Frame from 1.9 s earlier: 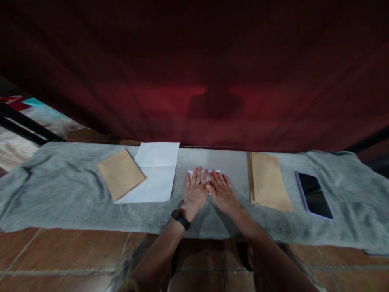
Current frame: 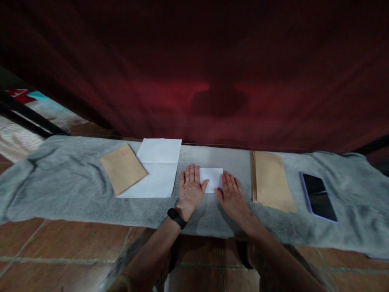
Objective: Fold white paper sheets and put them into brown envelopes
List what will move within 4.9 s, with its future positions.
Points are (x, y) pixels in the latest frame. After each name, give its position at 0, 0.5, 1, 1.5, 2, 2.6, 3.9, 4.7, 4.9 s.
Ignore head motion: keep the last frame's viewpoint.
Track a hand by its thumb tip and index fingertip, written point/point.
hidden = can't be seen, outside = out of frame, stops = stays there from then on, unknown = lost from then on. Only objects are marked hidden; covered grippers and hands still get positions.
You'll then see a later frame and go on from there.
right hand: (217, 190)/(223, 176) (216, 198)/(223, 181) (217, 200)/(223, 184) (218, 187)/(222, 174) (218, 179)/(221, 169) (224, 178)/(222, 169) (220, 182)/(221, 170) (222, 186)/(223, 173) (223, 186)/(223, 173)

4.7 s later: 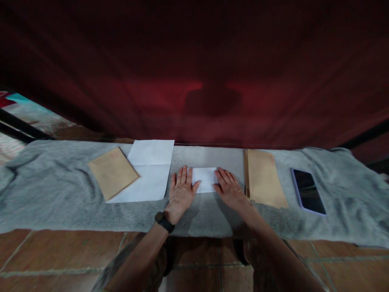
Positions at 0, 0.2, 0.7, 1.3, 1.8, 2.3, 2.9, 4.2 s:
left hand: (197, 182)/(190, 170) (199, 181)/(193, 169) (213, 191)/(213, 177) (205, 188)/(207, 175) (198, 182)/(194, 170) (201, 181)/(194, 169) (201, 181)/(194, 169) (215, 189)/(218, 174)
right hand: (216, 185)/(216, 172) (216, 186)/(216, 173) (213, 180)/(212, 171) (206, 184)/(207, 172) (207, 184)/(210, 172) (207, 184)/(210, 172) (208, 185)/(211, 172) (216, 182)/(216, 171)

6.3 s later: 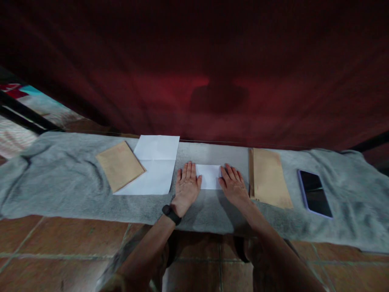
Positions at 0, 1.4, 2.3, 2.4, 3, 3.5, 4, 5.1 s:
folded white paper: (204, 177) (203, 177) (211, 173) (210, 175) (211, 178) stops
left hand: (199, 177)/(193, 165) (216, 193)/(220, 191) (198, 178)/(194, 176) (198, 179)/(195, 175) (203, 182)/(202, 175) (205, 182)/(206, 169) (206, 181)/(201, 168) (204, 191)/(204, 177)
right hand: (222, 179)/(222, 168) (223, 173)/(220, 169) (225, 173)/(224, 164) (226, 175)/(224, 165) (226, 174)/(228, 163) (206, 181)/(207, 169) (215, 181)/(219, 168) (212, 181)/(215, 168)

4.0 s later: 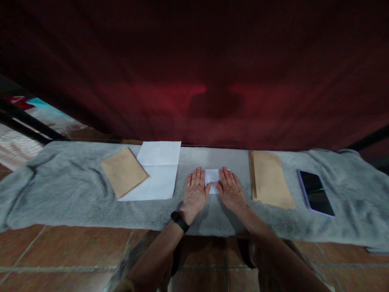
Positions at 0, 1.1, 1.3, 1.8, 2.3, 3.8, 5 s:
left hand: (208, 185)/(203, 172) (207, 195)/(206, 181) (206, 195)/(207, 182) (205, 190)/(207, 174) (208, 186)/(209, 171) (211, 188)/(209, 176) (207, 185)/(202, 173)
right hand: (217, 184)/(221, 171) (214, 184)/(217, 171) (208, 188)/(208, 176) (209, 186)/(211, 175) (212, 186)/(210, 174) (217, 183)/(222, 171) (215, 185)/(219, 173)

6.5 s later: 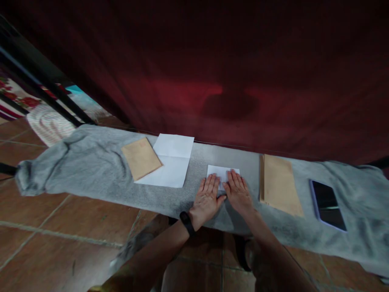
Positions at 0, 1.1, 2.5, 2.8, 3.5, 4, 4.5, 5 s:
brown envelope: (142, 158) (142, 158) hidden (185, 153) (206, 164) (209, 170) (210, 183) (210, 180)
left hand: (225, 197)/(219, 179) (214, 180)/(216, 169) unknown
right hand: (226, 185)/(229, 173) (217, 178)/(218, 170) (220, 182)/(223, 171) (218, 178)/(218, 170) (225, 176)/(223, 173) (228, 181)/(224, 178) (230, 188)/(225, 185) (243, 171)/(238, 172)

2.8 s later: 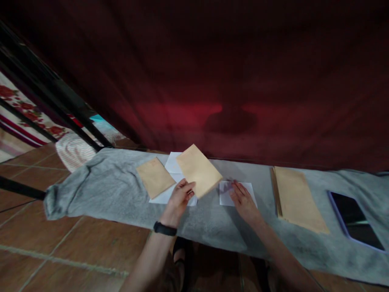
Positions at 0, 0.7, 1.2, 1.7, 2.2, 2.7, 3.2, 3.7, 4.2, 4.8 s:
folded white paper: (237, 194) (237, 194) (237, 194) (237, 194) (237, 194) (237, 194) (237, 193) (243, 183) (238, 184) (239, 192)
brown envelope: (199, 170) (219, 180) (223, 185) (226, 199) (225, 196) (228, 201) (198, 191) (198, 192) (199, 191) (211, 193)
left hand: (196, 185)/(192, 181) (230, 196)/(227, 192) (239, 212)/(238, 186) (231, 218)/(238, 189) (228, 211)/(233, 184) (230, 216)/(237, 189) (200, 205)/(200, 176) (199, 209)/(200, 179) (200, 208)/(200, 178) (210, 209)/(213, 179)
right hand: (231, 193)/(230, 185) (239, 191)/(236, 187) (243, 196)/(238, 194) (246, 204)/(240, 200) (257, 185)/(251, 186) (250, 191)/(244, 195) (246, 195)/(254, 193) (257, 183)/(260, 184) (251, 185)/(252, 185) (244, 190)/(242, 194)

